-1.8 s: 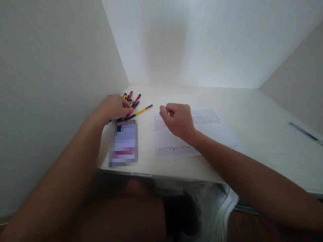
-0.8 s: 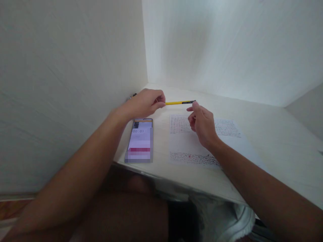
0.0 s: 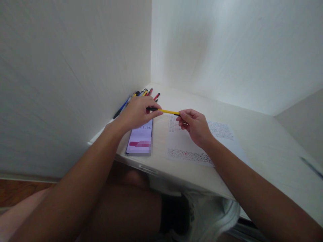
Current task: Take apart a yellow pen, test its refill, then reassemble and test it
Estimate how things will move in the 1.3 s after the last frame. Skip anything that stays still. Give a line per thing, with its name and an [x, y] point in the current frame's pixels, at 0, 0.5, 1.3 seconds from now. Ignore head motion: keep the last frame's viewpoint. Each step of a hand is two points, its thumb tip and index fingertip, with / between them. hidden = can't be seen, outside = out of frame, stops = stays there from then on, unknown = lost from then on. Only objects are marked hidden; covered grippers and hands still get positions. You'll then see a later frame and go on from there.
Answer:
yellow pen barrel: [169, 112] [165, 107] [163, 109]
black pen grip section: [153, 109] [151, 96] [151, 98]
black pen clip cap: [178, 115] [170, 116] [167, 118]
left hand: [163, 113]/[162, 112] [154, 95]/[157, 98] [147, 87]/[146, 94]
right hand: [179, 112]/[179, 116] [173, 118]/[172, 120] [172, 120]/[172, 124]

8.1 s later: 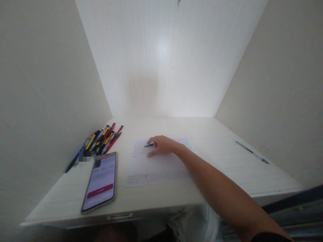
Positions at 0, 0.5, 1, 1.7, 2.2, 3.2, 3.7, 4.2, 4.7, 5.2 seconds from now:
yellow pen barrel: hidden hidden [124, 227] [149, 144] [155, 139] [148, 135] [148, 134] [149, 133] [149, 135] [149, 136]
black pen grip section: hidden hidden [126, 172] [142, 149] [152, 155] [146, 150] [145, 151] [146, 148] [143, 152] [144, 151]
black pen clip cap: [149, 145] [150, 145] [139, 151] stops
right hand: [148, 157]/[147, 145] [148, 157]/[147, 144] [145, 147]/[148, 141] [150, 139]/[151, 143] [154, 125]/[155, 132] [141, 139]/[147, 147] [141, 138]/[145, 147] [144, 136]/[146, 144] [143, 140]/[146, 145] [142, 141]/[145, 147]

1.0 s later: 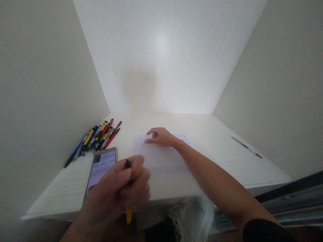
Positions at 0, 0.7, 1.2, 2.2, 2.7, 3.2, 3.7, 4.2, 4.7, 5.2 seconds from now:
yellow pen barrel: [129, 215] [149, 139] [155, 134] [147, 130] [148, 129] [149, 128] [149, 130] [149, 131] [149, 131] [151, 132]
black pen grip section: [128, 165] [142, 144] [152, 149] [146, 144] [145, 145] [146, 142] [143, 146] stops
left hand: [132, 158]/[130, 175] [140, 142]/[147, 142] [157, 155]/[149, 171] [148, 146]/[147, 167] [146, 147]/[142, 167] [146, 147]/[147, 159] [143, 148]/[143, 159] [146, 148]/[143, 159] [141, 147]/[147, 158] [142, 144]/[148, 156]
right hand: [145, 142]/[148, 136] [150, 134]/[151, 138] [154, 120]/[155, 127] [141, 134]/[147, 142] [141, 133]/[145, 141] [144, 131]/[145, 139] [143, 134]/[146, 140] [142, 136]/[145, 142] [142, 139]/[145, 139] [144, 135]/[141, 135]

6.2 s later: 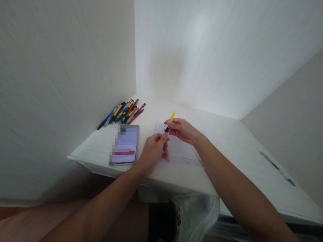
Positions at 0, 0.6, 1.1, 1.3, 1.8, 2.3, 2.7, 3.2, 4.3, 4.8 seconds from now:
yellow pen barrel: [172, 118] [174, 115] [171, 117] [174, 116] [180, 115] [181, 115] [181, 116] [183, 114] [173, 124] [172, 122]
black pen grip section: [167, 130] [167, 132] [162, 134] stops
left hand: [168, 134]/[170, 140] [165, 133]/[170, 141] [167, 134]/[169, 135] [165, 136]/[168, 132] stops
right hand: [166, 124]/[166, 125] [171, 122]/[170, 111] [167, 123]/[167, 119] [169, 120]/[170, 116] [174, 117]/[176, 116] [174, 120]/[176, 119] [173, 121]/[175, 120] [176, 119]/[177, 119] [177, 120]/[175, 121] [166, 125]/[168, 129]

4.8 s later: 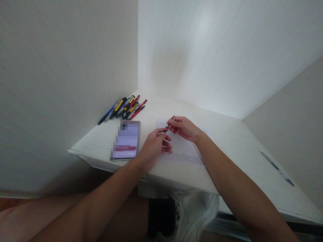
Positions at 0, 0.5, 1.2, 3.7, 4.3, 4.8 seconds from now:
black pen grip section: [163, 132] [162, 132] [162, 132] [161, 123] stops
thin pen refill: [171, 121] [177, 116] [174, 121] [167, 123] [170, 125] [171, 127]
left hand: [167, 136]/[169, 130] [166, 135]/[169, 130] [166, 134]/[170, 130] outside [190, 184]/[186, 177] [172, 172]/[174, 156]
right hand: [168, 122]/[170, 125] [171, 118]/[173, 120] [168, 125]/[171, 128] [160, 129]/[162, 128] [161, 133]/[162, 132] [162, 133]/[163, 132]

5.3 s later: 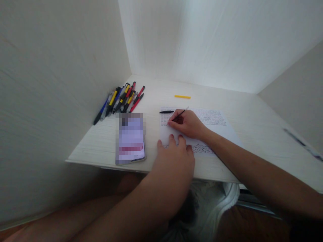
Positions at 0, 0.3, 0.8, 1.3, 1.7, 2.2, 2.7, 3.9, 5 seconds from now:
thin pen refill: [179, 116] [179, 116] [179, 115] [180, 116] [180, 116] [180, 116] [182, 115] [184, 126] [181, 134]
left hand: [187, 164]/[188, 147] [187, 164]/[188, 147] [186, 165]/[188, 147] [186, 164]/[188, 147] [187, 165]/[189, 148] [187, 164]/[189, 148] [191, 170]/[192, 155] [199, 178]/[198, 164] [205, 183]/[200, 163]
right hand: [169, 124]/[171, 123] [170, 124]/[171, 123] [170, 123]/[172, 123] [170, 123]/[173, 123] [170, 123]/[172, 124] [171, 123]/[173, 124] [171, 123]/[175, 122] [179, 143]/[181, 140] [177, 153]/[180, 149]

